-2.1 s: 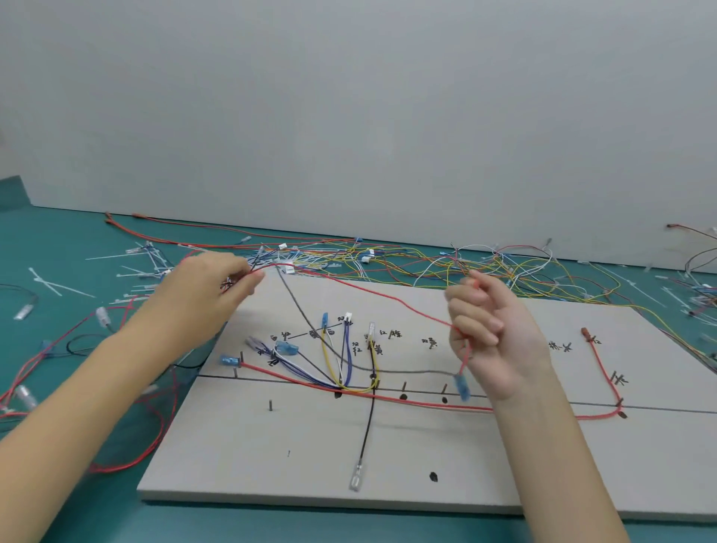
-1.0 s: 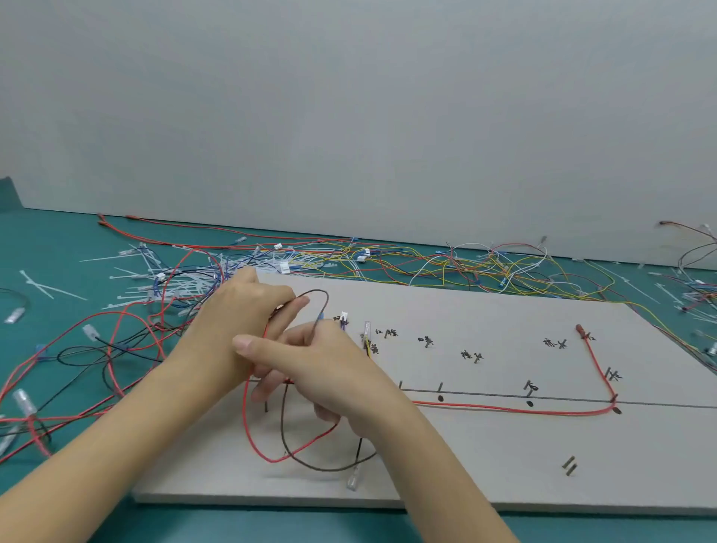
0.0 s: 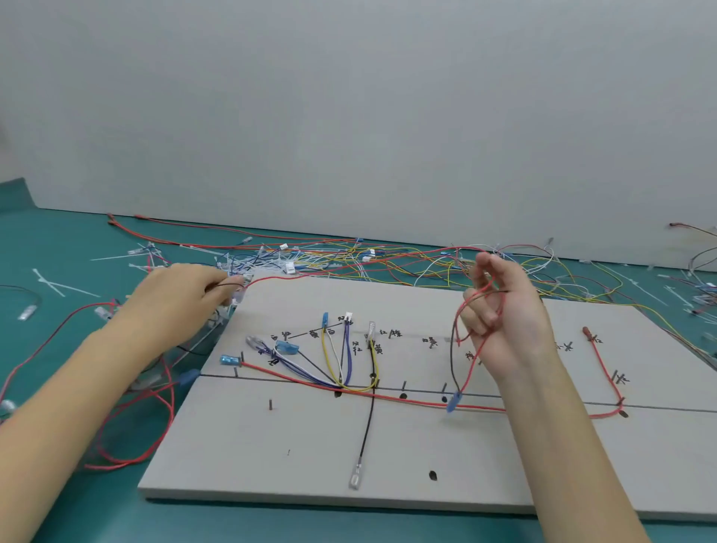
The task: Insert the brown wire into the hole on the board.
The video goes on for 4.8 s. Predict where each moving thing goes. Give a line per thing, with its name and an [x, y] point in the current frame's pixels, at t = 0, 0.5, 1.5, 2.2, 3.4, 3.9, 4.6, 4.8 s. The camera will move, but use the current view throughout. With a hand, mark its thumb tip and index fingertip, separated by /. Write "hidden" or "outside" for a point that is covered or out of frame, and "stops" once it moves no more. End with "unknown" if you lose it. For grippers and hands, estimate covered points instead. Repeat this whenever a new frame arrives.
red and brown wire with blue connector: [466, 305] [406, 338] [361, 327] [417, 332] [396, 327] [368, 333] [371, 334] [378, 334]
tangled bundle of red and black wires: [157, 364] [159, 365] [171, 365] [163, 367] [191, 370] [202, 370] [211, 364] [211, 366]
left hand: [240, 274]/[222, 304] [268, 296]/[233, 315] [296, 300]/[261, 320] [270, 305]/[270, 276] [324, 324]/[282, 305] [310, 288]/[282, 278] [284, 247]/[307, 314] [315, 294]/[315, 300]
right hand: [485, 258]/[480, 259] [404, 252]/[412, 292] [338, 275]/[340, 295] [415, 252]/[412, 272] [395, 268]/[386, 282] [319, 311]/[328, 304] [328, 310]/[325, 312] [337, 304]/[326, 305]

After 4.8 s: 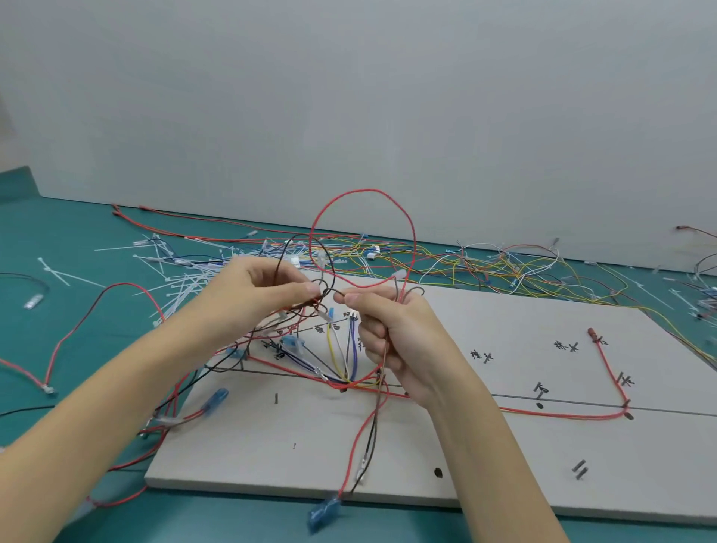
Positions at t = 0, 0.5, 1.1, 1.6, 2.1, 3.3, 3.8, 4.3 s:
red and brown wire with blue connector: [385, 330] [384, 332] [395, 333] [382, 333] [371, 332] [351, 334] [349, 336] [338, 335]
tangled bundle of red and black wires: [218, 358] [219, 366] [219, 369] [234, 362] [239, 361] [241, 361] [247, 362] [252, 362]
left hand: [324, 288]/[323, 295] [314, 275]/[317, 298] [326, 311]/[338, 295] [321, 293]/[330, 297] [329, 305]/[341, 297] [313, 277]/[308, 271] [323, 278]/[327, 285] [322, 284]/[329, 297]
right hand: [344, 300]/[333, 300] [342, 302]/[351, 306] [355, 290]/[360, 290] [346, 304]/[361, 312] [345, 295]/[354, 304] [332, 296]/[328, 295] [334, 293]/[349, 300] [326, 301]/[331, 306]

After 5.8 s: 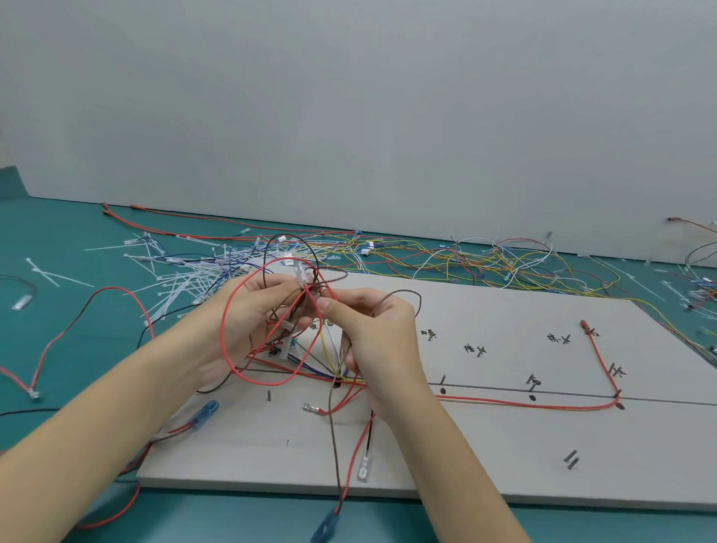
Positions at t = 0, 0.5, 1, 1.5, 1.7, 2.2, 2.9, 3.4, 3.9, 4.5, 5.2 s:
red and brown wire with blue connector: [336, 334] [336, 334] [339, 334] [389, 312] [397, 310] [389, 316] [400, 311] [394, 313] [378, 311] [397, 305] [420, 310]
tangled bundle of red and black wires: [241, 358] [240, 358] [232, 363] [229, 359] [229, 356] [229, 364] [234, 361] [232, 356] [205, 358] [200, 358] [229, 359]
left hand: [310, 287]/[320, 297] [321, 294]/[315, 279] [319, 300]/[329, 283] [280, 272]/[299, 277] [280, 271]/[285, 278] [333, 305]/[298, 290] [303, 258]/[323, 294] [297, 250]/[309, 301] [333, 290]/[315, 308] [313, 294]/[300, 310] [329, 326]/[327, 306]
right hand: [321, 303]/[321, 303] [321, 304]/[321, 307] [332, 302]/[309, 319] [399, 253]/[358, 247] [399, 250]/[367, 252] [353, 266]/[333, 268] [381, 260]/[362, 257] [363, 250]/[347, 265] [312, 288]/[320, 291] [340, 271]/[359, 296] [393, 256]/[409, 281]

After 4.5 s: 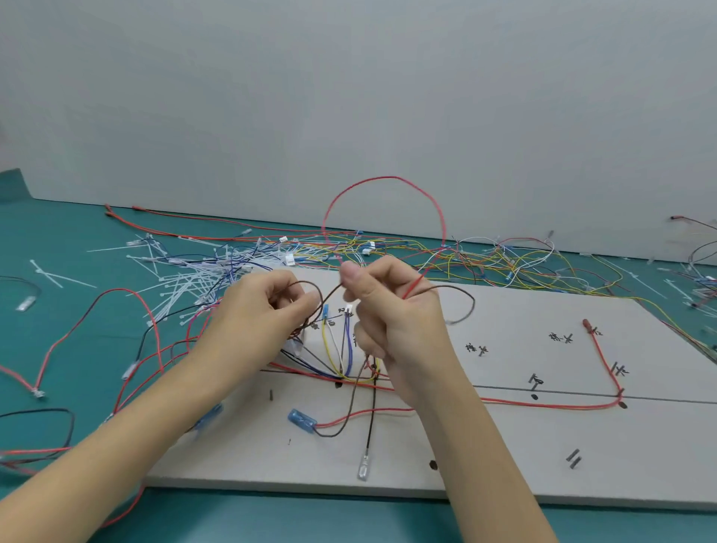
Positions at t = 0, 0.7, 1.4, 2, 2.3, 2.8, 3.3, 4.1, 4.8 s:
red and brown wire with blue connector: [398, 305] [421, 309] [383, 320] [382, 320] [382, 319] [378, 320] [377, 320] [379, 319] [379, 314]
tangled bundle of red and black wires: [202, 358] [231, 359] [240, 357] [241, 361] [241, 359] [243, 363] [239, 364] [238, 365] [244, 364]
left hand: [314, 294]/[301, 310] [330, 325]/[328, 306] [292, 283]/[310, 287] [302, 294]/[316, 295] [314, 293]/[316, 295] [321, 298]/[322, 302] [317, 299]/[324, 296] [319, 294]/[306, 314] [326, 291]/[319, 301]
right hand: [341, 270]/[360, 296] [394, 256]/[410, 281] [336, 286]/[344, 302] [340, 297]/[351, 293] [332, 302]/[349, 303] [324, 307]/[354, 307] [320, 306]/[356, 308] [325, 297]/[376, 309] [322, 304]/[374, 305]

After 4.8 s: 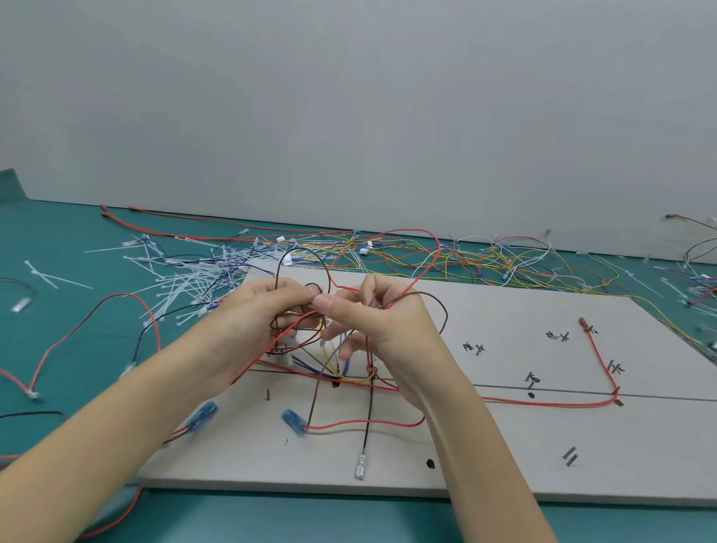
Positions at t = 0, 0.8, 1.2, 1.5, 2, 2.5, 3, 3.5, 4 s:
red and brown wire with blue connector: [376, 313] [387, 310] [389, 310] [395, 308] [386, 316] [396, 313] [406, 310] stops
tangled bundle of red and black wires: [241, 364] [234, 360] [218, 358] [241, 356] [229, 359] [227, 364] [220, 372] [221, 363] [224, 364]
left hand: [323, 291]/[316, 301] [338, 306]/[334, 297] [335, 302]/[336, 301] [289, 262]/[284, 265] [321, 320]/[348, 299] [347, 314]/[334, 314] [336, 342]/[343, 324] [315, 290]/[330, 296] [297, 261]/[316, 293]
right hand: [319, 304]/[371, 305] [341, 301]/[375, 302] [338, 302]/[375, 304] [345, 297]/[382, 302] [355, 267]/[373, 295] [378, 253]/[391, 284] [397, 255]/[416, 282] [335, 278]/[344, 280] [360, 273]/[373, 294]

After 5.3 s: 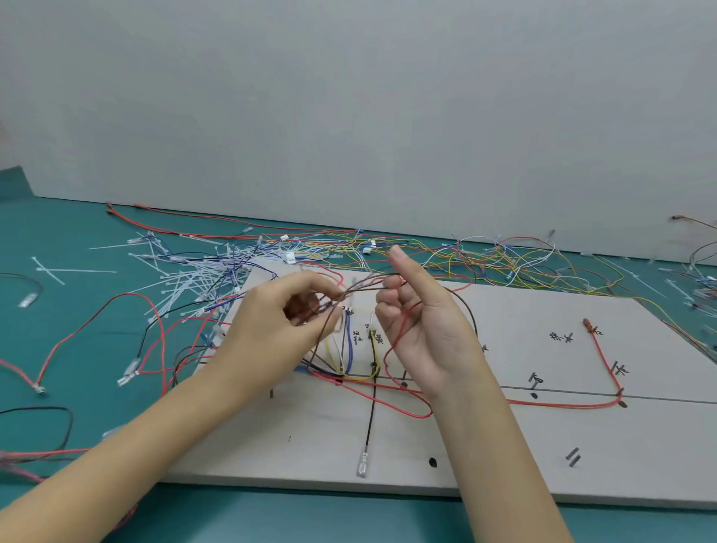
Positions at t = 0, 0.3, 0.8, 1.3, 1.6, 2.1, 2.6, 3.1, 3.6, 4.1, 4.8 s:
red and brown wire with blue connector: [409, 308] [415, 305] [446, 304] [392, 304] [392, 302] [408, 296] [402, 302] [403, 300] [467, 293] [484, 300] [493, 313]
tangled bundle of red and black wires: [204, 353] [194, 348] [205, 347] [189, 345] [190, 347] [190, 347] [189, 347] [190, 348] [98, 354] [89, 389] [89, 389]
left hand: [339, 310]/[345, 300] [320, 281]/[326, 276] [263, 243]/[271, 244] [315, 283]/[322, 271] [312, 295]/[336, 274] [311, 283]/[327, 272] [320, 304]/[327, 283] [324, 298]/[332, 286] [111, 268]/[136, 270] [225, 292]/[265, 273] [270, 289]/[264, 297]
right hand: [384, 250]/[388, 263] [395, 254]/[394, 261] [444, 275]/[424, 253] [331, 287]/[327, 285] [328, 290]/[332, 288] [371, 268]/[372, 276] [355, 272]/[352, 287] [359, 270]/[337, 282] [482, 238]/[463, 241] [516, 238]/[502, 237] [544, 256]/[527, 260]

